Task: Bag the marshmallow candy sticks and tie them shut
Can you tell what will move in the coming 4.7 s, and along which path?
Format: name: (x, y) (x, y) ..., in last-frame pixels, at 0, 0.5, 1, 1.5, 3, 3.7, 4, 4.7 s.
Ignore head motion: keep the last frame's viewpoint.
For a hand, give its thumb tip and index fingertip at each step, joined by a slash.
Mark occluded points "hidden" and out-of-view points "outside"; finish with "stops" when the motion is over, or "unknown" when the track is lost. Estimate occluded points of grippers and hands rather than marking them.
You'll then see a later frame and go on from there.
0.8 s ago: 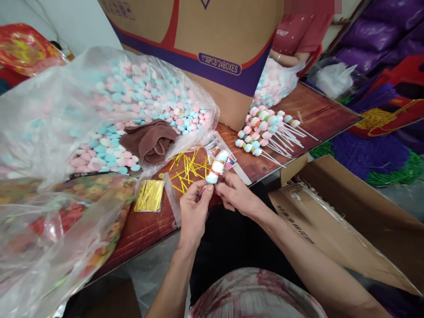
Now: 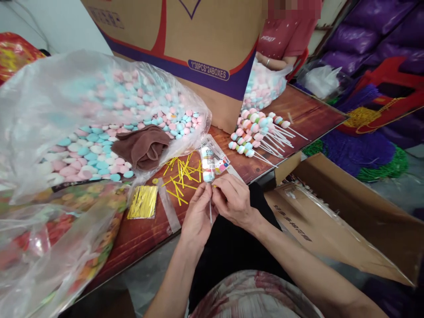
bagged marshmallow stick: (208, 166) (218, 175) (316, 162) hidden hidden hidden hidden hidden
marshmallow candy stick: (241, 149) (241, 149) (241, 149) (241, 149) (241, 149) (227, 181) (225, 185) (228, 186)
clear printed candy bag: hidden hidden hidden (219, 159) (201, 181) (190, 178) (191, 178) (189, 181)
gold twist tie: (213, 185) (230, 185) (305, 182) hidden hidden hidden hidden hidden
left hand: (211, 183)/(210, 186) (221, 184)/(227, 195) (235, 168)/(236, 169) (218, 158)/(217, 162) (189, 171)/(192, 177) (174, 170)/(183, 174) (177, 169)/(184, 174) (173, 171)/(182, 177)
right hand: (216, 188)/(212, 192) (230, 187)/(228, 193) (301, 188)/(296, 189) (246, 175)/(242, 177) (259, 156)/(257, 157) (252, 188)/(248, 190) (251, 193)/(247, 195) (250, 199)/(247, 202)

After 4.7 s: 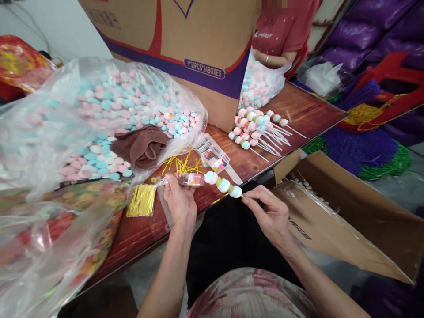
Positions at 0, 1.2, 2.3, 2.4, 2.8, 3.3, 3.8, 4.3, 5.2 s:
marshmallow candy stick: (224, 185) (215, 189) (218, 185) (218, 185) (215, 185) (215, 185) (215, 186) (211, 180) (196, 169)
clear printed candy bag: (185, 179) (195, 181) (200, 178) (200, 177) (200, 176) (200, 176) (201, 175) (208, 175) (196, 169)
left hand: (169, 170)/(178, 176) (179, 172)/(187, 183) (201, 169)/(207, 178) (201, 170)/(207, 178) (204, 170)/(211, 176) (197, 170)/(210, 175) (200, 169)/(212, 176) (207, 171)/(219, 177) (215, 180)/(218, 179)
right hand: (245, 197)/(242, 200) (237, 197)/(234, 204) (239, 194)/(235, 198) (240, 192)/(236, 197) (235, 197)/(230, 203) (234, 196)/(233, 201) (230, 195)/(232, 204) (223, 193)/(226, 202) (213, 199)/(216, 214)

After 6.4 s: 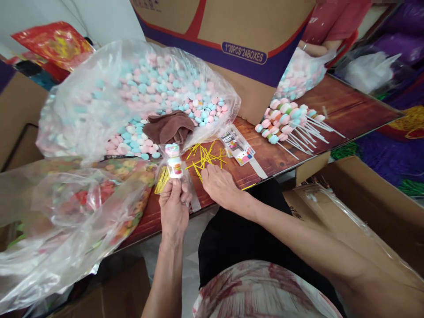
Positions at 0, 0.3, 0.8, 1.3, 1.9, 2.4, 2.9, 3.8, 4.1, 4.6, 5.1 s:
marshmallow candy stick: (174, 163) (199, 159) (229, 158) (228, 160) (235, 160) (233, 156) (254, 180) (384, 188) hidden hidden hidden
clear printed candy bag: (174, 163) (199, 159) (229, 158) (228, 158) (235, 158) (233, 155) (254, 183) (385, 187) hidden hidden hidden
clear printed candy bag: hidden hidden hidden hidden hidden hidden hidden (234, 146) (235, 147) (244, 152) (242, 145)
gold twist tie: (203, 165) (215, 171) (219, 174) (227, 181) (236, 179) (234, 174) (264, 164) hidden hidden hidden hidden
left hand: (182, 178)/(180, 185) (202, 172)/(198, 177) (225, 175)/(222, 175) (227, 178)/(223, 184) (236, 175)/(233, 177) (235, 174)/(232, 177) unknown
right hand: (210, 176)/(206, 177) (220, 170)/(219, 176) (228, 174)/(228, 180) (234, 177)/(239, 184) (238, 174)/(240, 179) (244, 179)/(233, 180) (267, 167)/(263, 176) (340, 176)/(334, 174) (280, 173)/(273, 175) (260, 157)/(254, 159) (255, 151)/(257, 163)

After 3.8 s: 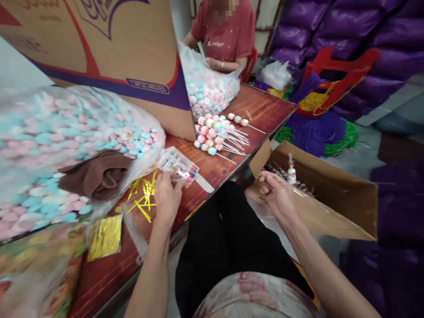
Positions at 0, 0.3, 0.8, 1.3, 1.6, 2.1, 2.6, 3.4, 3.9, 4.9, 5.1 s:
marshmallow candy stick: hidden hidden hidden hidden hidden hidden (212, 136) (200, 182) (192, 186) (187, 190) (184, 189)
clear printed candy bag: (176, 172) (179, 173) (180, 179) (170, 177) (178, 181) (169, 181) (166, 178) (171, 181) (169, 183) (171, 185) (173, 181)
left hand: (182, 178)/(180, 175) (181, 176)/(177, 172) (177, 175)/(179, 176) (171, 184)/(174, 183) (177, 183)/(176, 186) (162, 179)/(159, 183) (153, 179)/(155, 181) (158, 178)/(160, 181) (163, 182)/(165, 184) (168, 183)/(172, 184) (177, 184)/(180, 183)
right hand: (263, 174)/(261, 173) (217, 190)/(214, 192) (192, 182)/(192, 183) (182, 181)/(190, 189) (191, 175)/(197, 193) (208, 146)/(213, 155) (232, 145)/(230, 151) (229, 185)/(226, 188) (218, 192)/(216, 197) (212, 200)/(210, 204) (209, 203)/(207, 210)

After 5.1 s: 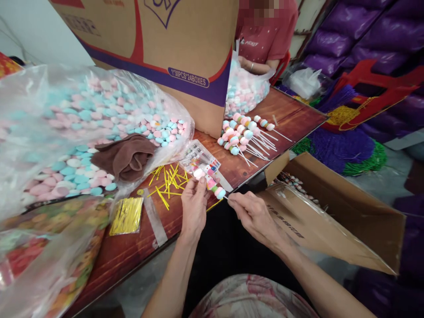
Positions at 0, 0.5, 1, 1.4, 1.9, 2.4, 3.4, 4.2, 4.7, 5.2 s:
marshmallow candy stick: (209, 183) (209, 180) (197, 186) (198, 190) (193, 186) (185, 178) (143, 199) (163, 184) (186, 177) (189, 180)
clear printed candy bag: (199, 173) (202, 172) (188, 179) (190, 185) (191, 183) (185, 178) (143, 198) (163, 182) (186, 176) (188, 178)
gold twist tie: hidden hidden hidden hidden hidden hidden (185, 177) (187, 179) (185, 197) (188, 204)
left hand: (205, 176)/(205, 176) (212, 179)/(216, 181) (191, 169)/(199, 172) (195, 173)/(200, 180) (197, 176)/(201, 181) (205, 187)/(211, 187) (154, 211)/(151, 221) (167, 200)/(160, 203) (186, 199)/(186, 199) (188, 199)/(187, 204)
right hand: (232, 200)/(229, 208) (226, 195)/(225, 204) (220, 199)/(219, 209) (221, 200)/(220, 209) (217, 208)/(220, 222) (207, 202)/(212, 215) (191, 181)/(189, 182) (192, 183)/(191, 181) (186, 196)/(191, 201) (192, 200)/(197, 203)

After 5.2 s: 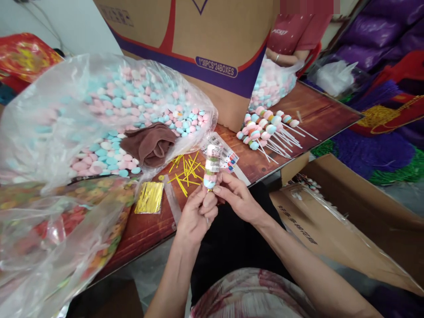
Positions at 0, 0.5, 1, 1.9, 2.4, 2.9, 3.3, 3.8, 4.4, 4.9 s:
marshmallow candy stick: (211, 168) (216, 168) (213, 164) (240, 168) (365, 176) hidden hidden hidden hidden hidden
clear printed candy bag: (211, 166) (216, 167) (213, 164) (239, 167) (365, 176) hidden hidden hidden hidden hidden
clear printed candy bag: hidden hidden hidden hidden (222, 155) (220, 157) (221, 157) (227, 163) (233, 162) (229, 166)
gold twist tie: (210, 190) (214, 188) (213, 182) (248, 185) hidden hidden hidden hidden hidden hidden
left hand: (211, 185)/(208, 191) (214, 184)/(215, 185) (215, 184)/(211, 184) (249, 184)/(253, 190) (223, 162)/(222, 160) (217, 159)/(218, 159) (218, 160)/(216, 158) (228, 166)/(225, 166) (233, 165)/(228, 166) (227, 166)/(222, 167)
right hand: (215, 186)/(218, 190) (218, 187)/(218, 189) (225, 190)/(213, 188) (257, 187)/(252, 198) (341, 174)/(331, 175) (251, 182)/(246, 185) (236, 186)/(232, 189) (236, 161)/(236, 166) (244, 163)/(246, 177) (243, 165)/(248, 183)

